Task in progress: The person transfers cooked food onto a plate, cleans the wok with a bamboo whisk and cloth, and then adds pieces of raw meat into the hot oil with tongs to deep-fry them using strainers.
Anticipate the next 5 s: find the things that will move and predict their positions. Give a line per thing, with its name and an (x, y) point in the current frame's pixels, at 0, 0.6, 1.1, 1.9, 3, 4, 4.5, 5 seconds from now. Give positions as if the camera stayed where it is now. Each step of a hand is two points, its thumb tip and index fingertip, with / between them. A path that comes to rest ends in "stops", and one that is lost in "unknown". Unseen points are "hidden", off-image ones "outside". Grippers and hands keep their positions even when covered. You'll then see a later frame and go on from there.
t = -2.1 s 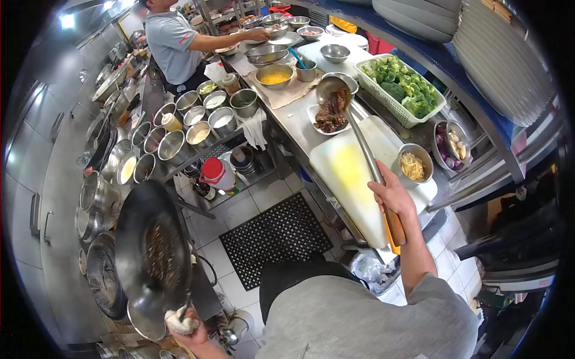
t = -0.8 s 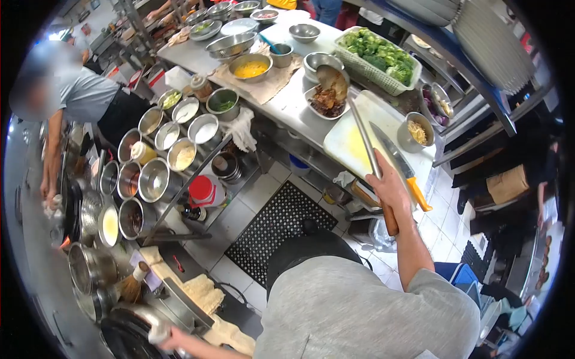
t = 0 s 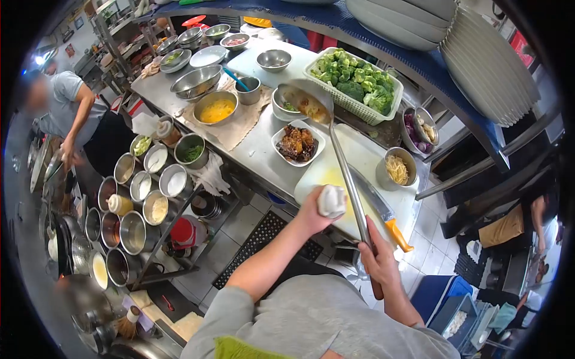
long steel ladle with wooden handle: (345, 171) (313, 176) (313, 175) (346, 206) hidden outside (78, 346) hidden
white cloth: (332, 201) (337, 206) (327, 191) (292, 189) outside outside outside outside
left hand: (326, 186)/(338, 187) (339, 193)/(347, 198) (325, 179)/(333, 185) (297, 172)/(306, 177) outside outside outside outside
right hand: (359, 247)/(366, 222) (317, 237)/(329, 215) (308, 246)/(324, 222) (343, 242)/(342, 214) unknown

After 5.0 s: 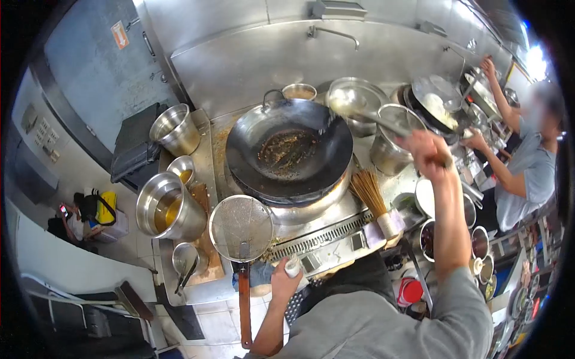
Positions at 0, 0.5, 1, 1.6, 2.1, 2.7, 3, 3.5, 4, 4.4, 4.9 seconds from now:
long steel ladle with wooden handle: (385, 123) (373, 111) (378, 100) (376, 147) (293, 186) (266, 195) (265, 195) (259, 190) (273, 192) (253, 186) (264, 185)
bamboo wok brush: (375, 203) (375, 203) (375, 203) (375, 203) (375, 203) (382, 200) (343, 135) (284, 153) (312, 151) (331, 85) (338, 122)
left hand: (300, 272)/(288, 262) (300, 273)/(274, 261) (344, 222)/(343, 207) (355, 223)/(348, 200) (292, 192)/(309, 190) (286, 229)/(283, 221) (273, 220)/(279, 211) (248, 210)/(266, 200) (268, 213)/(281, 208) (235, 250)/(232, 227) (252, 248)/(248, 223)
right hand: (419, 130)/(404, 134) (383, 137)/(382, 132) (390, 88)/(392, 92) (417, 157)/(398, 162) (357, 206)/(349, 218) (397, 223)/(397, 215) (388, 179)/(379, 141) (305, 160)/(297, 148) (333, 158)/(331, 152) (360, 122)/(357, 93) (380, 145)/(367, 119)

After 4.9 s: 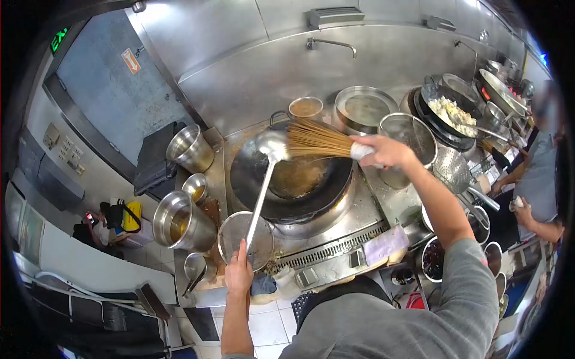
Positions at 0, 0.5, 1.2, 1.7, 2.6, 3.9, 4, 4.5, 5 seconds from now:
large black wok: (291, 171) (291, 171) (291, 171) (291, 171) (291, 171) (291, 171) (289, 168) (281, 166) (269, 165)
long steel ladle with wooden handle: (259, 205) (248, 193) (204, 202) (169, 230) (167, 238) stops
white cloth: (287, 283) (287, 283) (287, 283) (287, 283) (286, 277) (295, 224) (294, 223) (277, 221) (263, 225)
bamboo wok brush: (328, 142) (323, 98) (320, 109) (274, 169) (278, 160) (326, 173) (326, 147) (276, 190) (352, 202)
left hand: (246, 262)/(242, 240) (246, 255)/(236, 233) (215, 265)/(201, 248) (171, 271)/(164, 255) (296, 286)/(270, 275) (288, 211)/(296, 214) (289, 210)/(294, 213) (275, 214)/(276, 213) (265, 222)/(261, 219)
right hand: (365, 166)/(353, 138) (361, 140)/(352, 104) (347, 132)/(344, 109) (295, 187)/(289, 167) (287, 174)/(288, 166) (353, 179)/(337, 169) (348, 158)/(338, 147) (304, 209)/(296, 186) (364, 244)/(373, 223)

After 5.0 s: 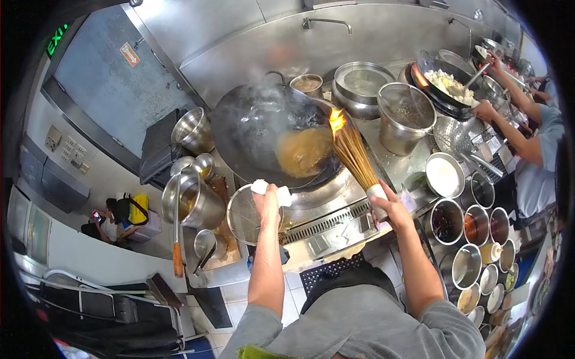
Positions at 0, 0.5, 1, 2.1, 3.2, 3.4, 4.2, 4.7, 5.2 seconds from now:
large black wok: (274, 136) (271, 131) (279, 123) (294, 139) stops
white cloth: (272, 191) (277, 200) (287, 211) (304, 184) (275, 265) (271, 271) (273, 255) (284, 252) (290, 256)
bamboo wok brush: (358, 162) (381, 165) (308, 90) (307, 14) (295, 107) (298, 148) (299, 129) (294, 147) (291, 157)
left hand: (274, 187)/(270, 185) (278, 196)/(272, 191) (291, 207)/(270, 200) (301, 177)/(302, 179) (267, 262)/(277, 251) (259, 270)/(266, 256) (259, 255)/(269, 240) (272, 250)/(279, 236) (275, 254)/(286, 240)
right hand: (374, 200)/(380, 182) (394, 202)/(398, 180) (345, 134)/(343, 101) (303, 43)/(311, 32) (307, 121)/(305, 104) (320, 138)/(308, 127) (317, 140)/(311, 128) (315, 154)/(307, 141) (319, 148)/(313, 139)

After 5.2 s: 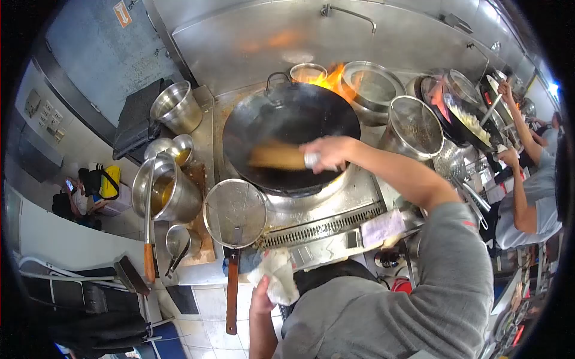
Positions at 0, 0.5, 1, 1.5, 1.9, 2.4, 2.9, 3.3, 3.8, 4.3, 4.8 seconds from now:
white cloth: (276, 276) (275, 273) (271, 268) (271, 285) (268, 275) (326, 258) (319, 263) (253, 288) (222, 302) (254, 252) (379, 247)
bamboo wok brush: (284, 157) (287, 160) (288, 152) (295, 157) (384, 139) (375, 196) stops
mesh strainer with metal handle: (416, 126) (416, 126) (416, 126) (416, 126) (416, 126) (416, 126) (416, 126) (317, 50) (240, 91) (353, 29) (483, 139)
left hand: (262, 275)/(272, 256) (266, 272)/(273, 256) (260, 268)/(271, 248) (263, 280)/(282, 263) (251, 272)/(267, 244) (317, 243)/(341, 241) (312, 247)/(326, 243) (234, 287)/(248, 264) (218, 302)/(227, 293) (245, 247)/(265, 240) (385, 242)/(391, 240)
right hand: (322, 158)/(316, 144) (322, 175)/(309, 152) (325, 174)/(311, 151) (330, 176)/(316, 157) (405, 186)/(414, 156) (435, 210)/(422, 205) (463, 202)/(457, 190) (397, 131)/(389, 122) (250, 97)/(252, 98) (416, 154)/(420, 135) (473, 251)/(479, 240)

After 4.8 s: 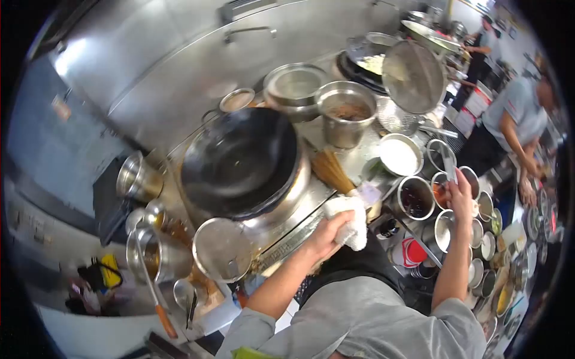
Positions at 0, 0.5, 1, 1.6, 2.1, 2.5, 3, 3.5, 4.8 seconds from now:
white cloth: (349, 220) (331, 123) (327, 124) (265, 92) (130, 194) (135, 211) (143, 175) (165, 148) hidden
mesh strainer with metal handle: (413, 77) (387, 92) (383, 87) (359, 59) (244, 126) (234, 161) (237, 161) (252, 164) (258, 163)
steel pot with meat pieces: (346, 113) (346, 113) (344, 112) (309, 77) (184, 159) (178, 195) (181, 182) (190, 170) (199, 165)
left hand: (350, 213)/(358, 209) (336, 111)/(335, 121) (330, 116)/(329, 118) (271, 79)/(270, 82) (132, 175)/(136, 181) (139, 201)/(138, 207) (149, 170)/(136, 169) (164, 154)/(158, 148) (184, 136)/(177, 134)
right hand: (450, 178)/(451, 166) (433, 167)/(431, 160) (439, 155)/(436, 148) (439, 140)/(432, 130) (387, 163)/(366, 154) (368, 180)/(350, 179) (364, 171)/(343, 170) (368, 175)/(351, 173) (367, 156)/(354, 157)

